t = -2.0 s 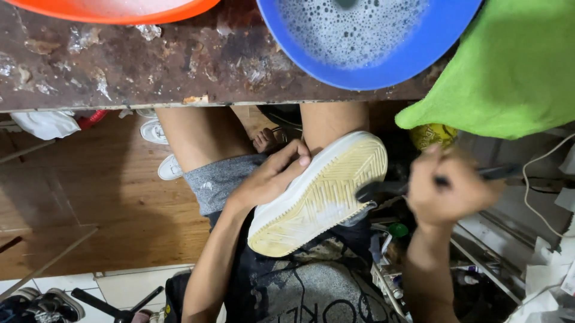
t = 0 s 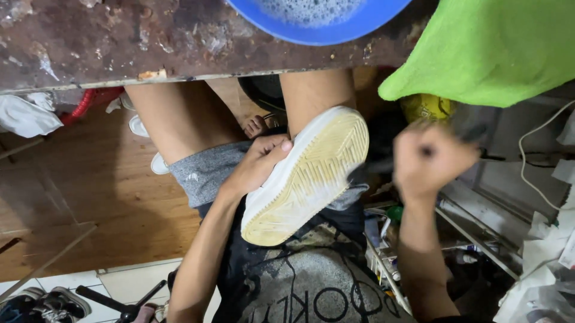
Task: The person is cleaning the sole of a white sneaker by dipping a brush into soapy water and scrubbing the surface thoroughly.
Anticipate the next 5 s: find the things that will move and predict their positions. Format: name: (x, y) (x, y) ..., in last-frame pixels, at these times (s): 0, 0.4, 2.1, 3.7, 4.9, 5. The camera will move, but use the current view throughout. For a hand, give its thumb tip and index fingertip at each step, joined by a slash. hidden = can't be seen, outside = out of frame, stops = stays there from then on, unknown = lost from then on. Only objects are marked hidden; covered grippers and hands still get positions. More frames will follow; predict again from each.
white sneaker with yellowed sole: (305, 177) (301, 180) (285, 191) (293, 186) (297, 178) (299, 177)
black scrubbing brush: (415, 154) (390, 173) outside hidden (362, 179) (398, 146)
left hand: (290, 144)/(285, 165) (291, 143)/(285, 163) (273, 151)/(286, 169) (283, 142)/(283, 171) (289, 140)/(288, 162) (290, 140)/(289, 162)
right hand: (405, 134)/(402, 158) (386, 139)/(392, 172) outside unknown

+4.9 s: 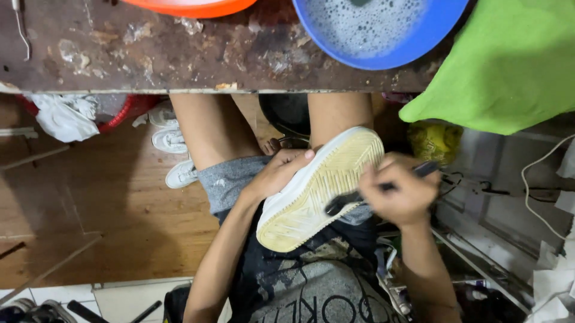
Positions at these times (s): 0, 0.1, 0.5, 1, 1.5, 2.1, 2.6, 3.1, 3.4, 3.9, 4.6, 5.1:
black scrubbing brush: (383, 188) (415, 162) (379, 193) (404, 181) (412, 169) (390, 176) (414, 154) (419, 161) (404, 170) (420, 168) (358, 194) (343, 193)
right hand: (375, 152)/(385, 182) (404, 142)/(407, 168) (378, 163)/(382, 183) (399, 155)/(404, 180) (396, 143)/(403, 169) (385, 149)/(385, 163) (408, 131)/(415, 149) (413, 134)/(418, 158) (398, 146)/(406, 168) (411, 147)/(414, 171) (349, 164)/(355, 194) (359, 150)/(364, 174)

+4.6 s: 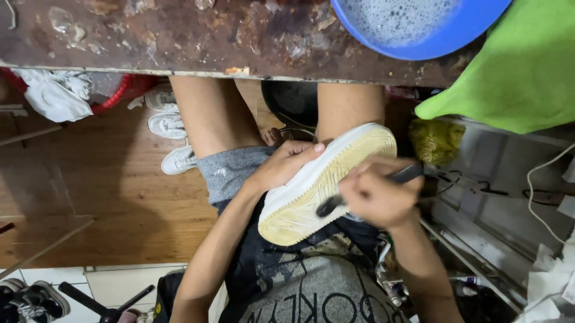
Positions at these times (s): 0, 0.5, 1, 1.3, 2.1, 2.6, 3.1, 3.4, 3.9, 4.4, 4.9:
white sneaker with yellowed sole: (325, 185) (325, 181) (324, 183) (323, 182) (324, 182) (331, 170) (336, 163) (335, 157) (328, 161) (342, 173) (331, 174)
black scrubbing brush: (370, 190) (354, 188) (366, 190) (363, 191) (391, 178) (481, 187) (458, 182) (423, 172) (396, 186) (542, 67) outside
left hand: (323, 145)/(314, 167) (323, 144)/(313, 166) (321, 146)/(310, 166) (322, 144)/(310, 167) (318, 144)/(307, 169) (298, 140)/(326, 150) (292, 128)/(331, 134) (296, 121)/(327, 125) (295, 132)/(331, 126) (313, 135)/(341, 147) (299, 146)/(328, 145)
right hand: (362, 158)/(367, 189) (374, 144)/(378, 169) (359, 155)/(363, 177) (398, 129)/(398, 158) (411, 142)/(401, 167) (491, 149)/(483, 188) (477, 145)/(472, 178) (437, 139)/(440, 151) (387, 141)/(398, 156) (497, 52)/(535, 38) outside

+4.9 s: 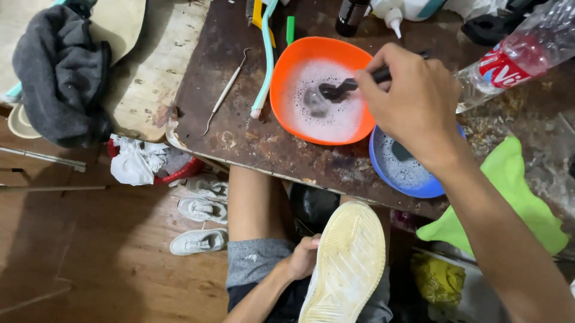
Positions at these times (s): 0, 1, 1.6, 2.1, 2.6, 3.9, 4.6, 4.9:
white sneaker with yellowed sole: (346, 274) (338, 273) (341, 270) (356, 276) (368, 289) (364, 292) stops
black scrubbing brush: (373, 77) (474, 163) (511, 189) (463, 293) outside (429, 297) (392, 305) (395, 303)
left hand: (323, 243)/(346, 248) (317, 225)/(351, 230) (325, 222)/(357, 230) (337, 227)/(364, 238) (356, 267)/(378, 272) (361, 279)/(374, 275) (355, 269)/(356, 284) (352, 265)/(351, 285)
right hand: (364, 71)/(372, 79) (457, 151)/(460, 156) (517, 173)/(519, 178) (479, 265)/(469, 286) (391, 297)/outside (426, 277)/(423, 286) (394, 276)/(386, 291) (394, 267)/(397, 297)

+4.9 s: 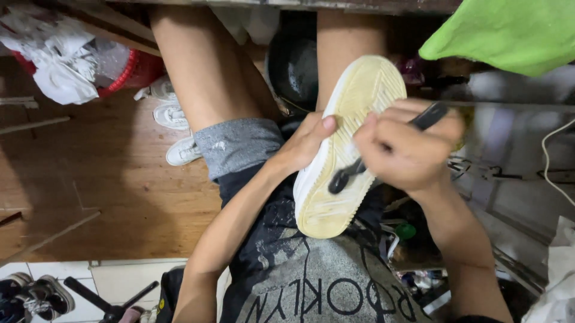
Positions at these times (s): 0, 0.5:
black scrubbing brush: (388, 147) (399, 133)
left hand: (331, 116)/(337, 144) (323, 110)/(343, 134)
right hand: (386, 102)/(391, 140) (384, 93)/(386, 126)

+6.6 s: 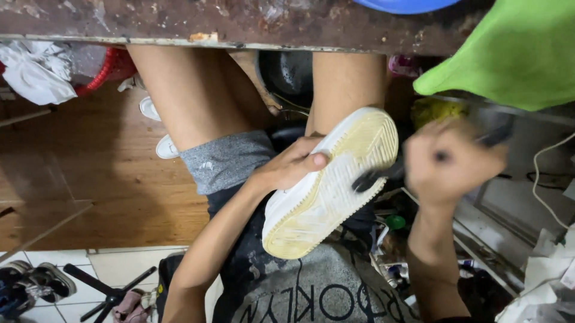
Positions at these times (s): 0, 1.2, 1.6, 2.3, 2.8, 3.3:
black scrubbing brush: (434, 158) (394, 162) (383, 159) (405, 148) (406, 195) (435, 150)
right hand: (440, 120)/(446, 160) (384, 129)/(386, 162) (374, 119)/(385, 161) (399, 113)/(400, 157) (404, 163)/(402, 194) (439, 110)/(439, 151)

